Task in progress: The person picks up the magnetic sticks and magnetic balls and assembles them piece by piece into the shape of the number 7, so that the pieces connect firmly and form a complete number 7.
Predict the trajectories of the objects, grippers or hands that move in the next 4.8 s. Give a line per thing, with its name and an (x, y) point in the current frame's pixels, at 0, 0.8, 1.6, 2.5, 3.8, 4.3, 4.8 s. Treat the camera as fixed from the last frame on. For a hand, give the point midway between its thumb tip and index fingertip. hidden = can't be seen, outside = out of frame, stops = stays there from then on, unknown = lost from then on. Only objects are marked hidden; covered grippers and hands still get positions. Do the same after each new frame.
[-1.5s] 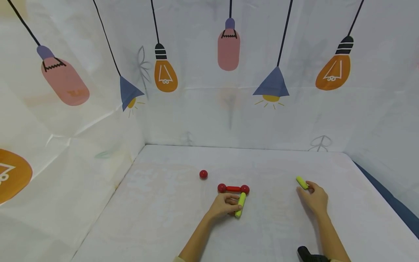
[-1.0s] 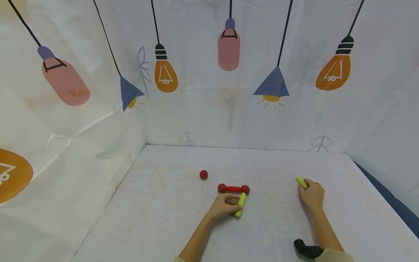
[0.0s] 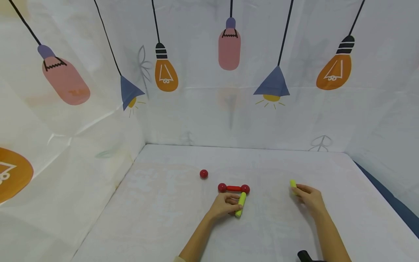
yellow-green magnetic stick: (294, 187) (282, 196) (269, 205) (249, 213) (234, 218) stops
right hand: (298, 190) (287, 198) (273, 205) (252, 214) (235, 220) (236, 216) (236, 215)

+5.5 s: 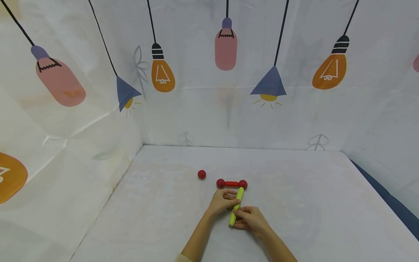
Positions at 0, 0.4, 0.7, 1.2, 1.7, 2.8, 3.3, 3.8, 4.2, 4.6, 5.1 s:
red magnetic ball: (202, 175) (202, 175) (202, 175) (202, 175) (202, 173) (204, 184) (210, 191) (217, 198) (220, 202) (222, 208) (223, 210)
left hand: (239, 200) (235, 198) (214, 183) (201, 173) (206, 172) (208, 185) (214, 192) (220, 199) (223, 204) (225, 209) (226, 212)

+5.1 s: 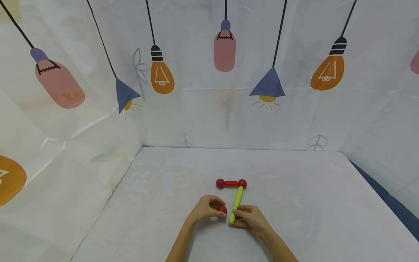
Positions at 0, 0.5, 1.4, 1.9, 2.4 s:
red magnetic ball: (223, 211) (224, 217) (225, 223) (227, 225) (229, 226)
left hand: (226, 213) (227, 220) (227, 225) (229, 227) (230, 228)

